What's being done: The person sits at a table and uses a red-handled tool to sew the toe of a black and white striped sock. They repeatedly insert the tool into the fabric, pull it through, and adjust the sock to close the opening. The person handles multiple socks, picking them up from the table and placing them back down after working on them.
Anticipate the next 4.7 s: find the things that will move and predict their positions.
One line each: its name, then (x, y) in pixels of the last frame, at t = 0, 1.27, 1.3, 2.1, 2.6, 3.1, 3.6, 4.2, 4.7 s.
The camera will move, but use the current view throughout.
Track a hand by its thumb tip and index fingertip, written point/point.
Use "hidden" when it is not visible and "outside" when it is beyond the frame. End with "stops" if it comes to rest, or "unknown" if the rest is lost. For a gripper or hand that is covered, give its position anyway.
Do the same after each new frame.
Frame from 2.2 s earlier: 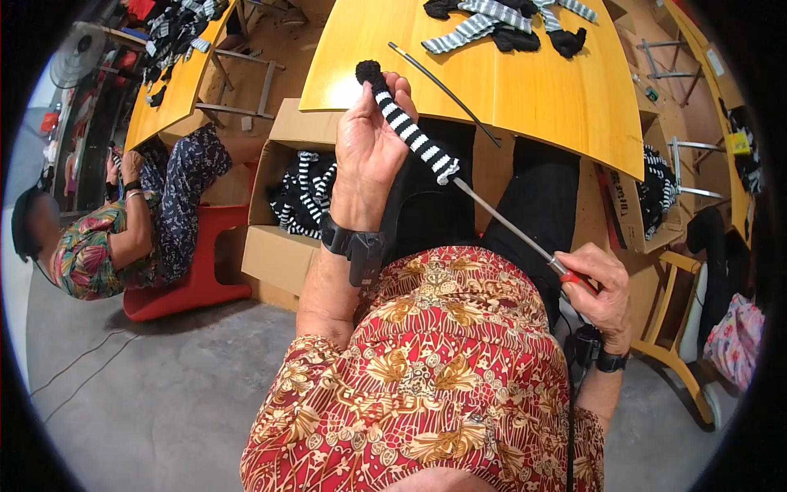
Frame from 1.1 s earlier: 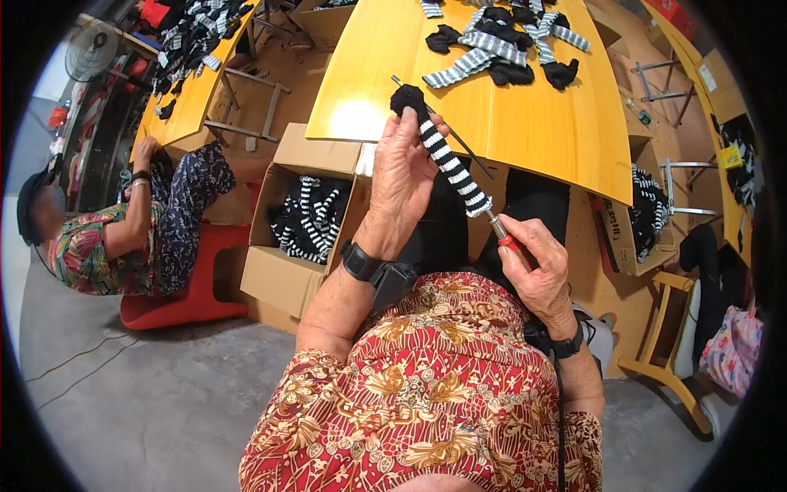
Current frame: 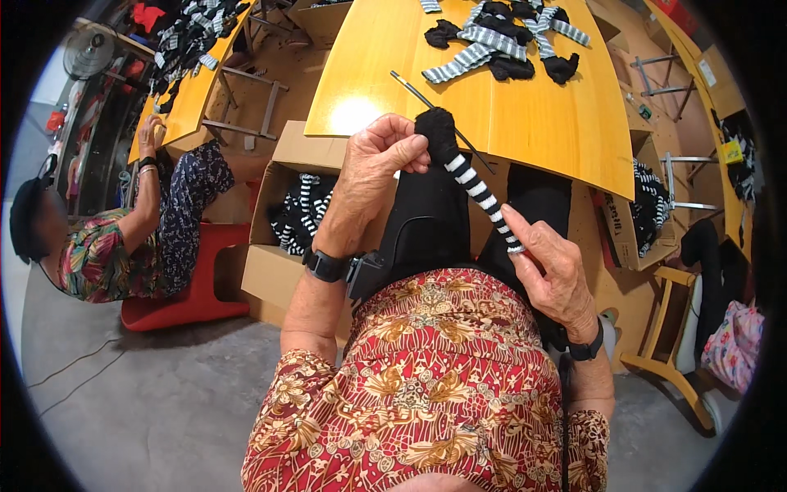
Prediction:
black and white striped sock: (465, 175) (464, 168) (463, 167) (451, 162) (480, 158) (550, 118) (485, 162) (463, 191) (465, 186)
left hand: (417, 140)/(420, 132) (425, 141)/(426, 127) (424, 142)/(425, 130) (414, 122)/(411, 113) (449, 130)/(440, 130) (430, 135)/(442, 137) (454, 142)/(451, 139) (400, 152)/(430, 136) (401, 166)/(431, 136)
right hand: (523, 254)/(507, 207) (519, 251)/(510, 207) (520, 251)/(510, 208) (509, 246)/(499, 203) (508, 241)/(512, 198) (543, 232)/(553, 188) (513, 243)/(515, 200) (521, 262)/(511, 218) (528, 269)/(516, 225)

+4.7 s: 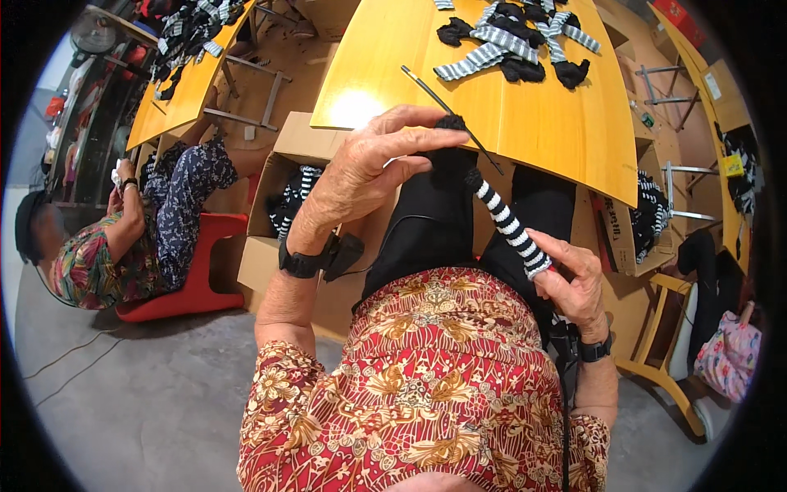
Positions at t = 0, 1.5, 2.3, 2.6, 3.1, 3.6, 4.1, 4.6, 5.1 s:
black and white striped sock: (484, 193) (460, 174) (468, 180) (477, 183) (465, 178) (470, 191) (463, 154) (455, 153) (465, 166)
red-handled screwdriver: (545, 269) hidden (529, 252) (530, 250) (522, 247) (523, 243) (524, 239) hidden hidden
left hand: (422, 169)/(456, 141) (437, 148)/(438, 147) (449, 157)/(449, 148) (458, 180)/(453, 174) (451, 146)/(452, 151) (463, 165)/(462, 166) (422, 121)/(422, 106) (413, 122)/(422, 118) (434, 138)/(442, 134)
right hand: (540, 278)/(530, 234) (520, 270)/(513, 235) (527, 265)/(521, 231) (525, 262)/(520, 229) (518, 262)/(512, 227) (530, 257)/(518, 233) (523, 247)/(519, 213) (511, 247)/(508, 211) (536, 248)/(526, 218)

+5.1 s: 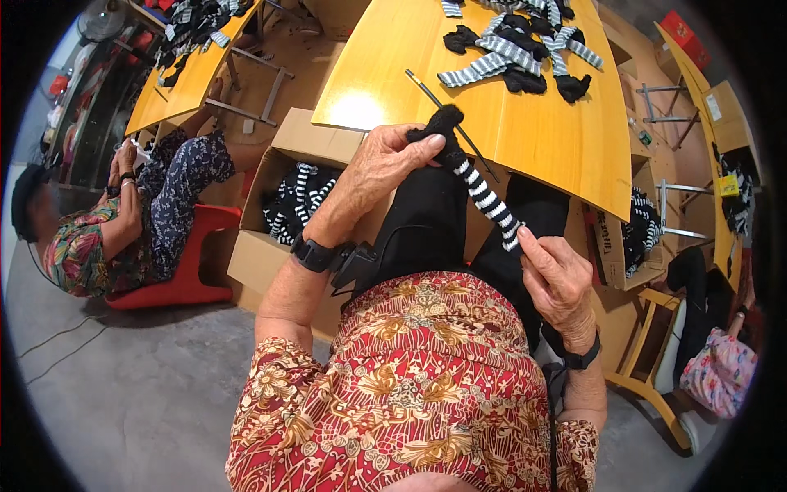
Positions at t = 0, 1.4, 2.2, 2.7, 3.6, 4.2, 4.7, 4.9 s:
black and white striped sock: (469, 175) (481, 193) (495, 177) (486, 176) (447, 124) (468, 135) (469, 146) (464, 147)
red-handled screwdriver: hidden (519, 266) (526, 260) (530, 256) (504, 100) (520, 104) stops
left hand: (440, 145)/(448, 142) (452, 162)/(456, 148) (462, 136)/(470, 129) (450, 139)/(454, 129) (436, 108)/(436, 95) (476, 124)/(479, 114) (477, 129)/(482, 131) (470, 125)/(477, 130)
right hand: (532, 258)/(525, 229) (517, 264)/(512, 226) (523, 259)/(524, 219) (518, 261)/(522, 216) (510, 115)/(517, 105) (511, 101)/(504, 98) (494, 112)/(483, 108) (503, 104)/(484, 104)

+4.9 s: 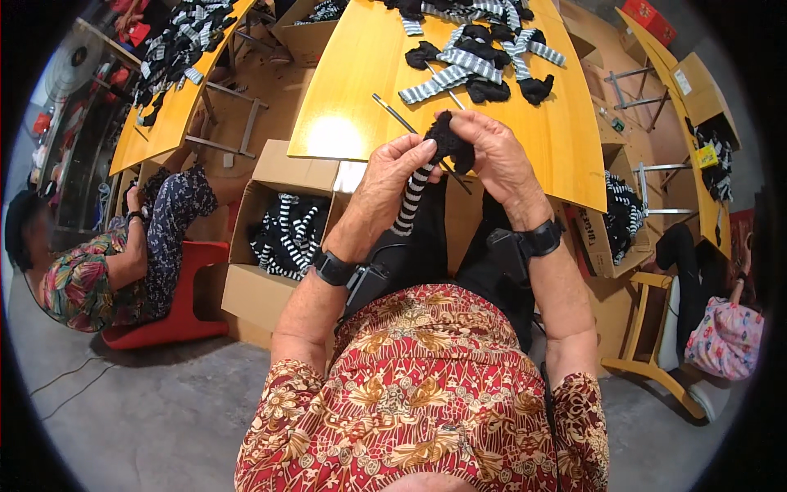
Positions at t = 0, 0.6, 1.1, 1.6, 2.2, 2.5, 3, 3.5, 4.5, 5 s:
black and white striped sock: (430, 162) (433, 164) (434, 167) (394, 166) (297, 225) hidden hidden hidden hidden hidden
grey striped inside-out sock: (459, 58) (459, 58) (459, 58) (459, 58) (459, 58) (464, 58) (502, 23) (531, 118) (585, 216) (554, 221)
left hand: (431, 142)/(439, 145) (430, 151)/(438, 151) (433, 158)/(436, 158) (365, 200)/(377, 199) (284, 231)/(275, 221) (303, 205)/(305, 194) (365, 182)/(366, 174) (462, 204)/(468, 202) (558, 212)/(563, 214) (537, 215)/(537, 213)
right hand: (461, 117)/(443, 119) (457, 115)/(446, 121) (466, 124)/(452, 129) (441, 142)/(439, 149) (493, 89)/(494, 81) (496, 80)/(498, 78) (526, 15)/(528, 18) (538, 182)/(546, 180) (556, 224)/(571, 221) (543, 221)/(539, 220)

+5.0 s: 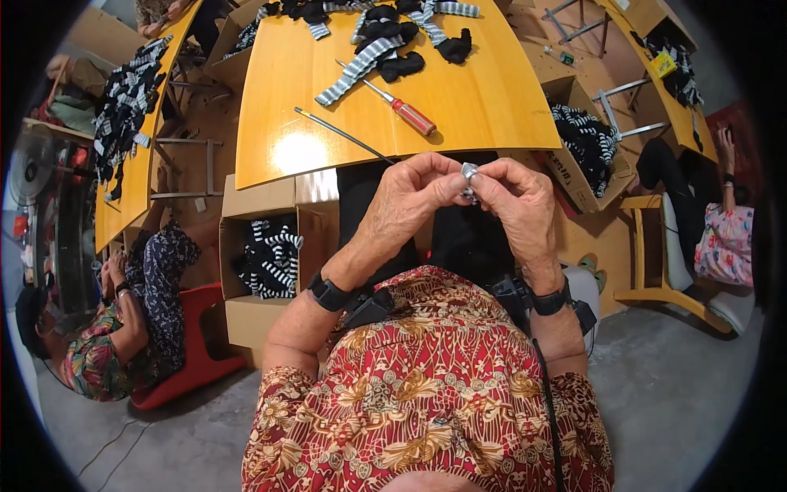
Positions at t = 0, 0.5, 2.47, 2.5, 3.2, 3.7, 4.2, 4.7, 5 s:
grey striped inside-out sock: (470, 180) (448, 187) (451, 183) (449, 183) (433, 195) (431, 200) (418, 180) (436, 201) (451, 199)
left hand: (462, 176)/(468, 173) (442, 177)/(443, 186) (436, 194)/(442, 188) (435, 193)/(441, 189) (426, 185)/(422, 188) (436, 200)/(437, 187) (398, 172)/(403, 161) (435, 184)/(435, 168) (449, 183)/(448, 168)
right hand: (476, 180)/(473, 179) (464, 185)/(462, 188) (454, 205)/(459, 203) (456, 204)/(461, 202) (450, 196)/(450, 197) (451, 191)/(450, 194) (444, 193)/(439, 172) (445, 194)/(443, 190) (460, 195)/(458, 193)

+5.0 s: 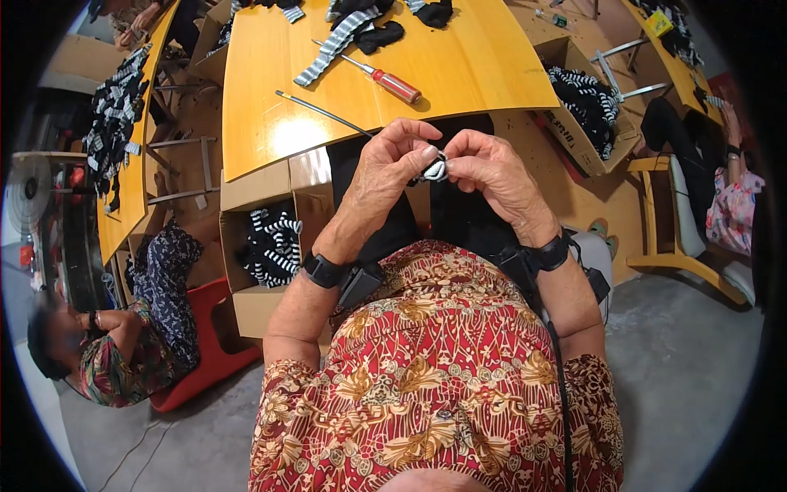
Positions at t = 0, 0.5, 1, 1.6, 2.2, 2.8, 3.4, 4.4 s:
grey striped inside-out sock: (434, 167) (452, 160) (464, 151) (488, 157) (483, 165) (480, 167) (486, 166) (486, 189)
left hand: (437, 151)/(435, 135) (443, 151)/(442, 151) (460, 146)/(454, 143) (493, 169)/(484, 150) (454, 194)/(458, 183) (438, 169)/(444, 163) (470, 177)/(469, 169) (483, 195)/(488, 191)
right hand: (450, 163)/(448, 162) (467, 141)/(462, 130) (479, 156)/(478, 149) (505, 160)/(507, 155) (504, 176)/(502, 154) (522, 154)/(520, 145) (483, 183)/(485, 181) (495, 184)/(496, 183)

